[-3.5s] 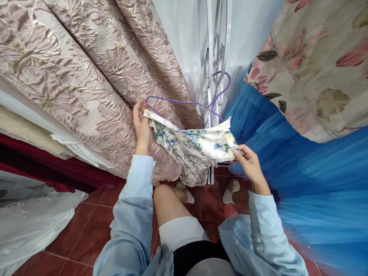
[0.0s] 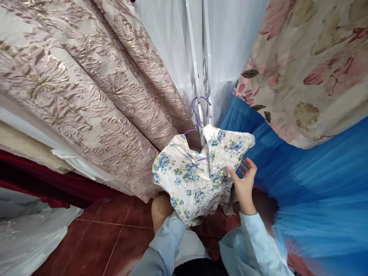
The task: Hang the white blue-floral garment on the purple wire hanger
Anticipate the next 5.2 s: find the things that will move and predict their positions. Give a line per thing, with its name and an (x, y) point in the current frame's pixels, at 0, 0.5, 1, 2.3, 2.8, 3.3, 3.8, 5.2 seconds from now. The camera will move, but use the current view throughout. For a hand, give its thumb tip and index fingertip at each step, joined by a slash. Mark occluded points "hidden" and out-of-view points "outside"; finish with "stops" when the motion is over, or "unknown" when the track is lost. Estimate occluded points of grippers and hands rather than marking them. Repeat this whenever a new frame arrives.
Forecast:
white blue-floral garment: (198, 175) (199, 168) (206, 169) (210, 163) (204, 166) (203, 164) (198, 163) (210, 158)
right hand: (230, 168)/(244, 161) (206, 174)/(209, 175) (200, 180)/(203, 185) (199, 144)/(198, 150) (204, 151)/(202, 154) (208, 171)/(210, 179) (202, 176)/(204, 182) (201, 174)/(204, 162)

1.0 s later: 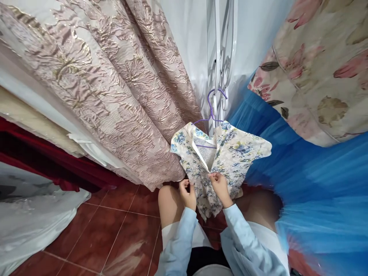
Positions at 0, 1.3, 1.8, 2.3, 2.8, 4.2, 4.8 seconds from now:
white blue-floral garment: (214, 163) (223, 155) (216, 158) (214, 156) (208, 156) (220, 151) (228, 196)
right hand: (208, 172)/(210, 178) (212, 136)/(210, 142) (217, 143)/(215, 146) (217, 164)/(219, 172) (210, 168)/(211, 175) (211, 166)/(214, 154) (225, 180)/(224, 182)

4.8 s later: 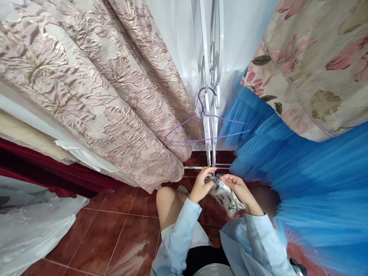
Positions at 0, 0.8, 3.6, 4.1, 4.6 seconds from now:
white blue-floral garment: (224, 195) (222, 193) (219, 153) (216, 155) (220, 156)
left hand: (215, 183)/(219, 173) (194, 180)/(193, 186) (174, 127)/(176, 124) (174, 131)/(178, 128) (169, 143)/(171, 141)
right hand: (221, 180)/(221, 181) (246, 175)/(246, 169) (236, 130)/(231, 131) unknown

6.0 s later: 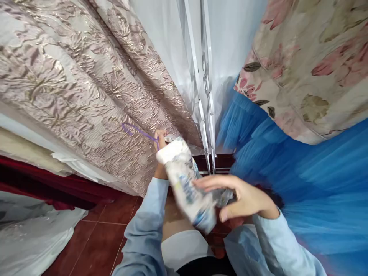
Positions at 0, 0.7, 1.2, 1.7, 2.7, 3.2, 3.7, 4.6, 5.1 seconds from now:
white blue-floral garment: (189, 186) (208, 181) (215, 175) (213, 169) (208, 161) (217, 154) stops
purple wire hanger: (158, 146) (207, 148) (215, 129) (209, 128) stops
left hand: (159, 130)/(165, 138) (235, 117)/(230, 140) (254, 92)/(245, 113) (173, 164)/(188, 162) (185, 182)/(179, 177) (208, 190)/(208, 186) (216, 194)/(215, 201) (209, 135)/(210, 138) (192, 129)/(195, 131)
right hand: (222, 226)/(200, 188) (256, 172)/(262, 157) (269, 171)/(272, 153) (251, 162)/(252, 152) (203, 181)/(206, 186) (205, 188)/(206, 194) (207, 153)/(206, 158) (213, 141)/(214, 147) (211, 159)/(213, 166)

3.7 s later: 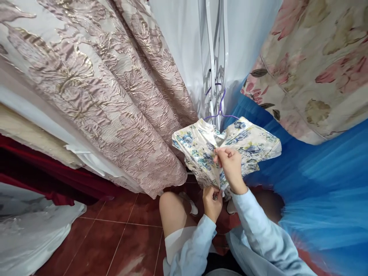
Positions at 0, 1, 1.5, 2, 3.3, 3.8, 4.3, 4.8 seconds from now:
white blue-floral garment: (221, 152) (226, 154) (224, 152) (220, 156) (234, 179) (244, 210) (267, 198) (217, 172)
left hand: (220, 191)/(219, 198) (219, 133)/(220, 135) (206, 125)/(207, 128) unknown
right hand: (216, 150)/(214, 154) (223, 138)/(223, 143) (217, 156)/(220, 163) (235, 145)/(247, 138) (244, 178)/(240, 179) (253, 206)/(240, 203) (313, 177)/(289, 164) (247, 171)/(240, 162)

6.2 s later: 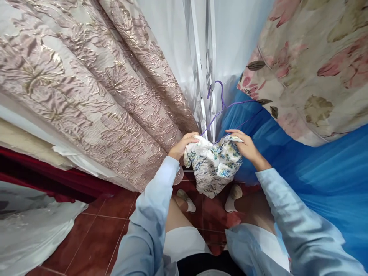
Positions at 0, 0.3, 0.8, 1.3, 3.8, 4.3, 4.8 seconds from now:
white blue-floral garment: (212, 163) (205, 162) (197, 165) (218, 155) hidden (205, 167) (200, 164)
purple wire hanger: (227, 119) (227, 119) (216, 128) (217, 125) hidden (207, 125) (207, 125)
left hand: (199, 142)/(193, 142) (208, 132)/(197, 132) (193, 129)/(196, 126) (192, 129)/(194, 127) unknown
right hand: (233, 141)/(228, 142) (221, 151)/(221, 154) (223, 158)/(220, 158) (263, 138)/(264, 140) (225, 198)/(222, 193) (226, 195)/(223, 190) (208, 167)/(211, 166)

